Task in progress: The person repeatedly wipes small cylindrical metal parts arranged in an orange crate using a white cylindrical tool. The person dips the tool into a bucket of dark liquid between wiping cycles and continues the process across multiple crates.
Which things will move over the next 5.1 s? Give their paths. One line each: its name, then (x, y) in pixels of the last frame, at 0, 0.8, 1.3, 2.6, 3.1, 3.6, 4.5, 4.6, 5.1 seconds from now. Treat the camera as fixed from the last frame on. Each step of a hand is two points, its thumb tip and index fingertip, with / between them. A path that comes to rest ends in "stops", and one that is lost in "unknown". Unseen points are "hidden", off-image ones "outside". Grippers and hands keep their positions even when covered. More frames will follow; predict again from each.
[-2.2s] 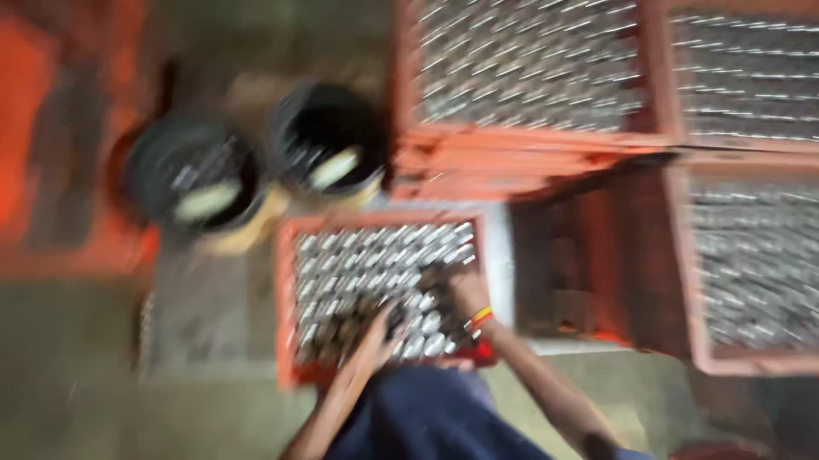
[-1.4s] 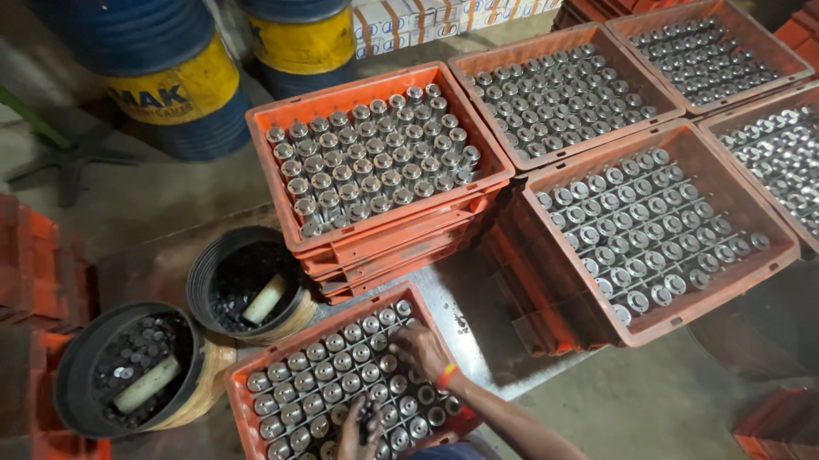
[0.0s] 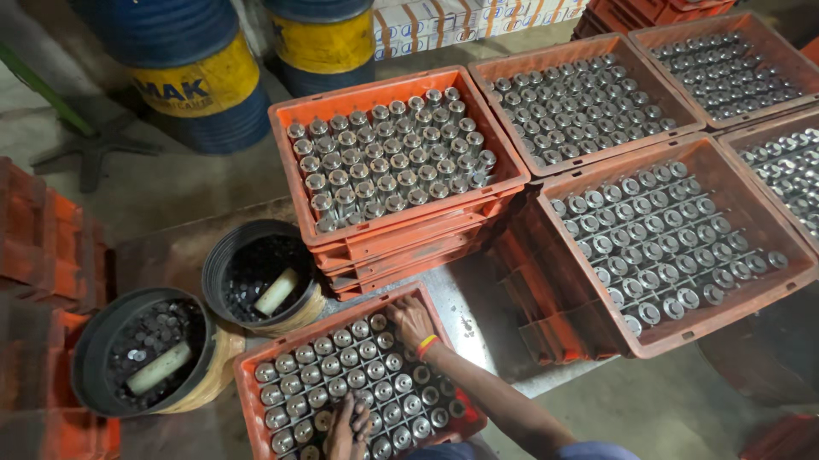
left hand: (347, 388)/(359, 388) (351, 401)/(355, 403) (343, 395)/(353, 385) (370, 402)/(366, 382) (344, 383)/(357, 400) (345, 385)/(357, 381) (344, 390)/(355, 386) (343, 391)/(353, 385) (362, 398)/(365, 387)
right hand: (393, 318)/(380, 300) (390, 334)/(387, 326) (364, 338)/(359, 326) (372, 409)/(371, 400) (384, 365)/(382, 358) (381, 366)/(374, 357) (393, 393)/(384, 381) (395, 395)/(390, 385) (379, 406)/(376, 383)

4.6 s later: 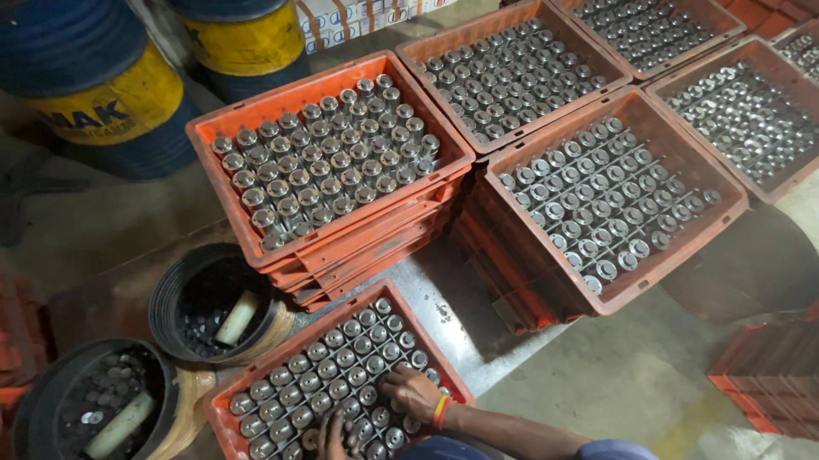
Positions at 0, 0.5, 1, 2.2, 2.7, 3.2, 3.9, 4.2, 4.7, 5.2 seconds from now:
handful of small black caps: (348, 432) (363, 436) (362, 445) hidden hidden hidden hidden hidden hidden hidden
left hand: (337, 407)/(347, 398) (360, 410)/(361, 398) (347, 425)/(348, 416) (289, 406)/(290, 401) (204, 306)/(185, 289) (224, 306)/(215, 296) (190, 293)/(178, 287) (229, 307)/(200, 286) (209, 302)/(200, 297) (131, 306)/(145, 308)
right hand: (394, 399)/(386, 389) (379, 415)/(372, 392) (406, 431)/(398, 417) (419, 445)/(404, 435) (396, 452)/(387, 442) (409, 431)/(407, 420) (413, 432)/(404, 418) (415, 432)/(407, 418) (408, 429)/(406, 417) (406, 429)/(399, 413)

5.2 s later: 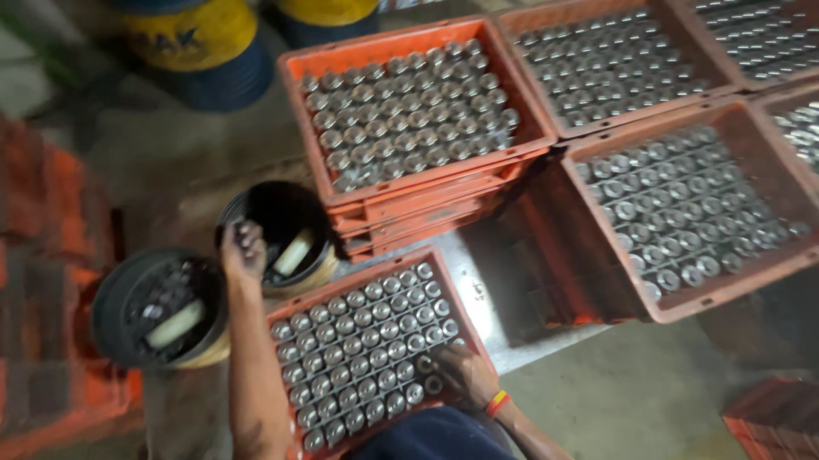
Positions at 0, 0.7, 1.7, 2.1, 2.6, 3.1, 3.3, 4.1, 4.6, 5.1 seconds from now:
handful of small black caps: (244, 238) (376, 409) (360, 396) (349, 401) (358, 398) (367, 396) (392, 389) (363, 400) (371, 407) (392, 406)
left hand: (227, 208)/(239, 212) (370, 385)/(379, 393) (350, 374)/(356, 366) (334, 375)/(343, 376) (346, 379)/(360, 378) (359, 379)/(366, 375) (377, 373)/(373, 367) (349, 381)/(364, 376) (359, 391)/(371, 388) (389, 398)/(390, 377)
right hand: (440, 371)/(435, 357) (380, 375)/(376, 367) (377, 345)/(374, 335) (376, 320)/(369, 310) (390, 338)/(386, 331) (380, 350)/(381, 336) (382, 390)/(380, 380) (400, 361)/(389, 349) (412, 374)/(402, 364) (403, 390)/(397, 382)

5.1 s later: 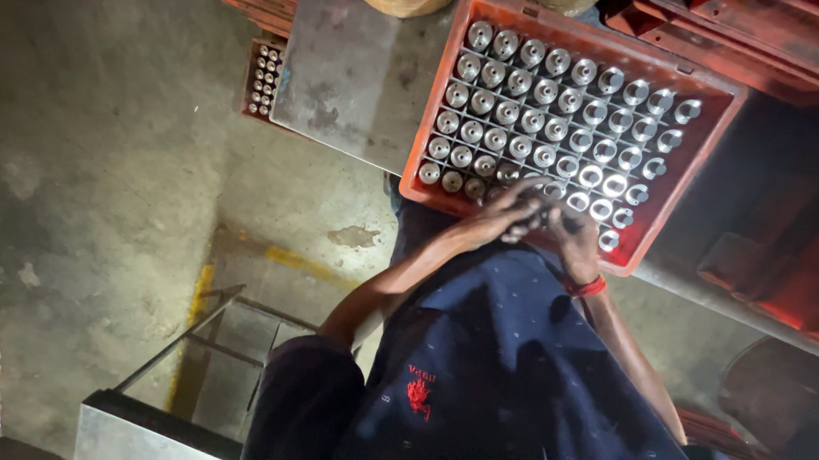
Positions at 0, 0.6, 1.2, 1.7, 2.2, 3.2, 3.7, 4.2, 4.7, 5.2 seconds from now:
handful of small black caps: (526, 215) (497, 199) (489, 201) (522, 217) (505, 193) (528, 186) hidden hidden hidden hidden
left hand: (532, 207)/(547, 187) (499, 174)/(512, 184) (497, 175)/(502, 183) (533, 201)/(540, 198) (512, 172)/(525, 173) (537, 175)/(541, 167) (481, 130)/(471, 119) (475, 115)/(449, 90) (423, 79)/(405, 85) (453, 67)/(424, 82)
right hand: (546, 210)/(544, 197) (537, 231)/(539, 214) (534, 226)/(534, 210) (541, 208)/(541, 195) (546, 206)/(545, 188) (548, 192)/(557, 161) (581, 142)/(577, 132) (622, 164)/(638, 144) (651, 143)/(623, 169) (678, 162)/(636, 172)

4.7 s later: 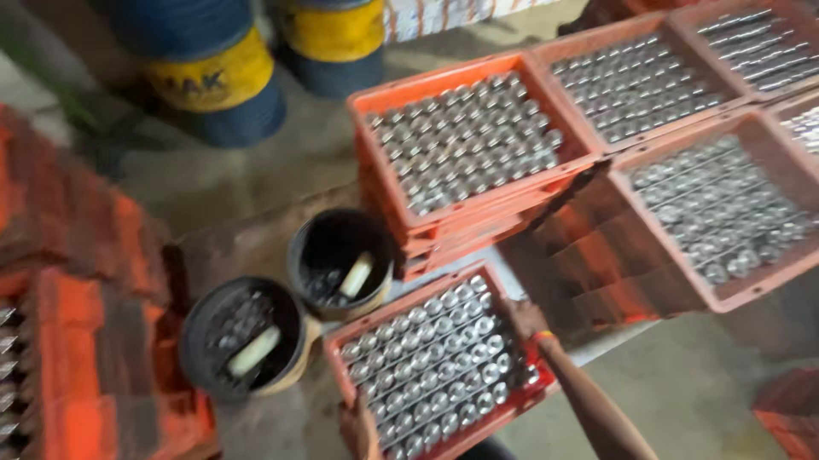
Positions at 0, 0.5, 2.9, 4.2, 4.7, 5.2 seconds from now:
left hand: (360, 381)/(351, 393) (370, 356)/(361, 380) unknown
right hand: (499, 294)/(506, 313) (521, 287)/(514, 306) (522, 289)/(519, 302) (543, 275)/(543, 291) (545, 275)/(549, 292) (551, 296)/(554, 285)

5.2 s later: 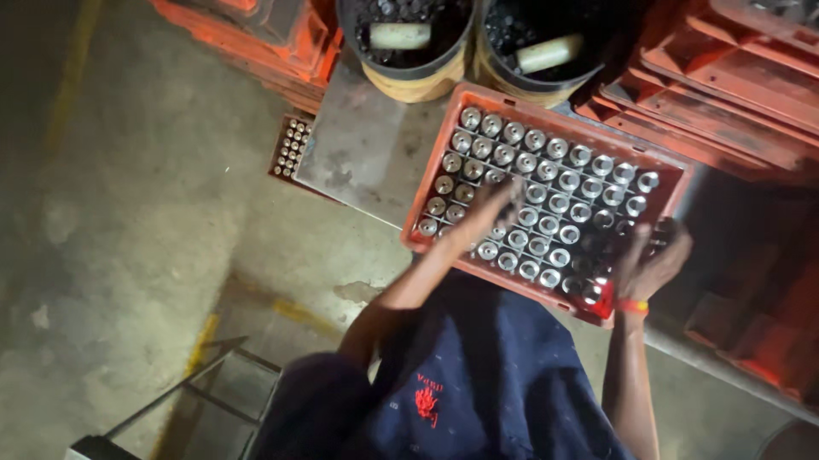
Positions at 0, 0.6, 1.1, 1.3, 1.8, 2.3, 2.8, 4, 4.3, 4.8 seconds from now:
handful of small black caps: (511, 204) (486, 235) (493, 227) (516, 214) (495, 218) (493, 211) (487, 209) (488, 218) (477, 220) (462, 222)
left hand: (517, 173)/(520, 190) (487, 212)/(500, 217) (495, 201)/(512, 204) (520, 206)/(523, 182) (502, 191)/(517, 192) (492, 187)/(506, 194) (492, 191)/(501, 177) (484, 197)/(492, 198) (476, 191)/(484, 204) (459, 206)/(469, 206)
right hand: (629, 222)/(647, 220) (566, 188)/(572, 178) (549, 176)/(554, 160) (535, 201)/(531, 196) (567, 145)/(559, 139) (540, 163)/(541, 154) (536, 156)/(544, 138) (529, 189)/(525, 182) (526, 188)/(517, 174) (503, 226)/(493, 210)

